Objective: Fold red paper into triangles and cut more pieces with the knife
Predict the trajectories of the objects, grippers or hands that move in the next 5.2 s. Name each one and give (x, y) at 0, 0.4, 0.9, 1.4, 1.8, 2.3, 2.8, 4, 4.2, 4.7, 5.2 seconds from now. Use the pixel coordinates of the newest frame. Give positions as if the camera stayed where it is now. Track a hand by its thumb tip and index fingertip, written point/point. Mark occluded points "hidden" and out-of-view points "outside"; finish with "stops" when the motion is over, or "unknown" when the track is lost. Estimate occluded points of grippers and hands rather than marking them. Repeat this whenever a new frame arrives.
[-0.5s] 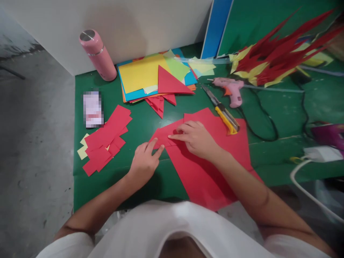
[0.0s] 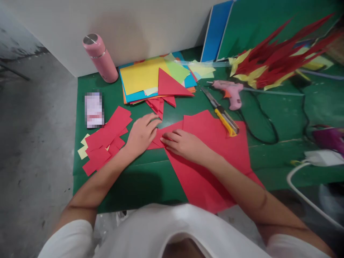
small folded red paper triangle: (162, 137) (162, 136) (172, 121) (164, 110) (164, 107) (164, 108) (165, 101) (167, 106) stops
large folded red paper: (171, 85) (171, 85) (171, 85) (171, 85) (170, 85) (173, 79) (180, 81) (178, 85) stops
left hand: (156, 129)/(162, 124) (159, 118)/(163, 118) (160, 113)/(165, 112) (160, 107)/(164, 104) (166, 117)/(166, 113) (164, 120)/(168, 116) (168, 118)/(175, 113) (169, 111)/(174, 107) (166, 110)/(172, 108) (166, 110)/(172, 107) (168, 110)/(172, 110)
right hand: (167, 145)/(161, 140) (176, 137)/(169, 136) (182, 126)/(177, 125) (161, 111)/(162, 110) (178, 96)/(175, 89) (183, 91)/(180, 87) (193, 90)/(197, 82) (172, 109)/(170, 110) (171, 110)/(170, 110) (170, 109)/(168, 112) (171, 111)/(169, 116)

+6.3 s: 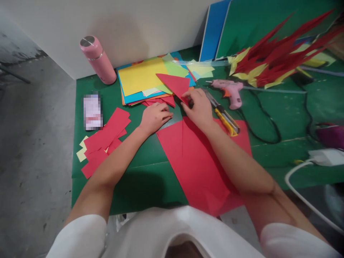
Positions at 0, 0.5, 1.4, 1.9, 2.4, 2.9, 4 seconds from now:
small folded red paper triangle: (163, 103) (159, 109) stops
large folded red paper: (177, 85) (168, 95) (158, 134) (159, 133) (153, 136) (153, 139) (160, 143)
left hand: (173, 116)/(171, 116) (164, 111)/(166, 105) (155, 131)/(150, 119) (160, 137)/(145, 123) unknown
right hand: (181, 102)/(181, 96) (187, 110)/(183, 111) (168, 129)/(166, 117) (170, 135)/(169, 126) (171, 144)/(152, 144) (174, 145)/(159, 150) (176, 146)/(166, 148)

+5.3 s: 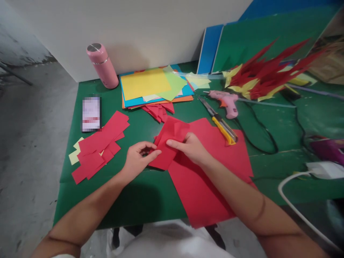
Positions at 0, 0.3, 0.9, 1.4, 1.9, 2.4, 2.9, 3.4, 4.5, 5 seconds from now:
large folded red paper: (168, 144) (166, 147) (166, 149) (167, 154) (167, 157) (167, 157) (167, 157) (166, 156) (161, 145) (158, 147)
left hand: (160, 150)/(155, 150) (159, 148)/(151, 144) (158, 148)/(152, 145) (160, 152)/(162, 146) (160, 155)/(164, 146) (161, 155)/(165, 146) (160, 155)/(164, 144) (159, 152)/(161, 137) (156, 147)/(153, 129) (155, 148)/(153, 132)
right hand: (166, 142)/(165, 139) (163, 145)/(161, 140) (164, 144)/(162, 141) (167, 136)/(166, 139) (166, 137)/(167, 137) (165, 137)/(165, 138) (165, 135)/(166, 138) (167, 134)/(169, 139) (162, 143)/(167, 120) (161, 149)/(154, 146)

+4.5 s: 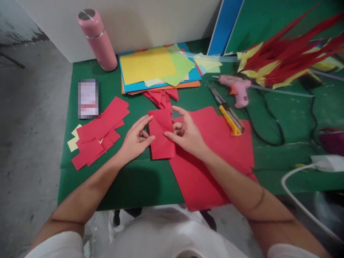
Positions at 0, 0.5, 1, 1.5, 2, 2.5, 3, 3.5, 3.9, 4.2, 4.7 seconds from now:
left hand: (157, 136)/(154, 117) (155, 137)/(155, 120) (149, 139)/(154, 122) (150, 140)/(154, 123) (150, 139)/(155, 122) (147, 139)/(152, 128) (151, 146)/(153, 131) stops
right hand: (163, 132)/(170, 108) (162, 137)/(155, 134) (159, 141)/(150, 136) (159, 141)/(149, 136) (158, 143)/(149, 136) (159, 143)/(148, 135) (158, 143)/(149, 136) (160, 146)/(168, 140) (160, 143)/(170, 138) (162, 118)/(172, 121) (161, 119)/(170, 123)

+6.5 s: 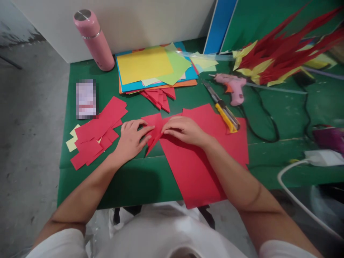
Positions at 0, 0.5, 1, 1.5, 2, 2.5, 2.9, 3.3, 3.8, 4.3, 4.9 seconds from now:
large folded red paper: (154, 132) (153, 134) (153, 134) (153, 134) (154, 135) (154, 138) (155, 139) (154, 139) (154, 140) (153, 141) (153, 137)
left hand: (149, 134)/(153, 127) (150, 132)/(152, 126) (147, 128)/(157, 125) (151, 129)/(148, 126) (152, 131)/(148, 125) (150, 129)/(144, 124) (152, 130)/(146, 126) (151, 130)/(146, 129) (151, 130)/(146, 130) (151, 131)/(145, 132) (148, 128)/(139, 131)
right hand: (163, 132)/(161, 135) (163, 134)/(167, 133) (161, 135)/(166, 136) (159, 130)/(165, 129) (159, 129)/(164, 131) (159, 130)/(163, 132) (159, 130)/(162, 132) (159, 131)/(160, 132) (160, 130)/(160, 133) (159, 132)/(159, 133) (161, 125)/(160, 128)

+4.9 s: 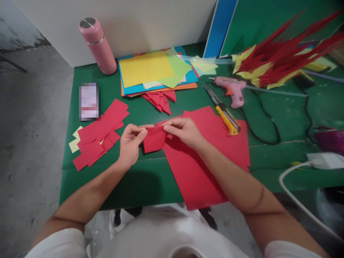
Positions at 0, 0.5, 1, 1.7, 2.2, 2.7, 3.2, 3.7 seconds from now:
large folded red paper: (154, 139) (153, 138) (156, 134) (135, 128) (147, 136) (146, 135) (161, 124) (160, 133)
left hand: (149, 130)/(140, 133) (146, 128)/(137, 131) (148, 128)/(141, 131) (130, 117)/(127, 123) (141, 123)/(139, 120) (122, 121)/(145, 119) (155, 136)/(145, 122) (153, 140)/(156, 125)
right hand: (162, 127)/(161, 130) (161, 128)/(162, 131) (162, 124)/(168, 129) (160, 132)/(163, 138) (155, 139)/(148, 129) (158, 144)/(151, 129) (171, 116)/(175, 127) (164, 130)/(172, 136)

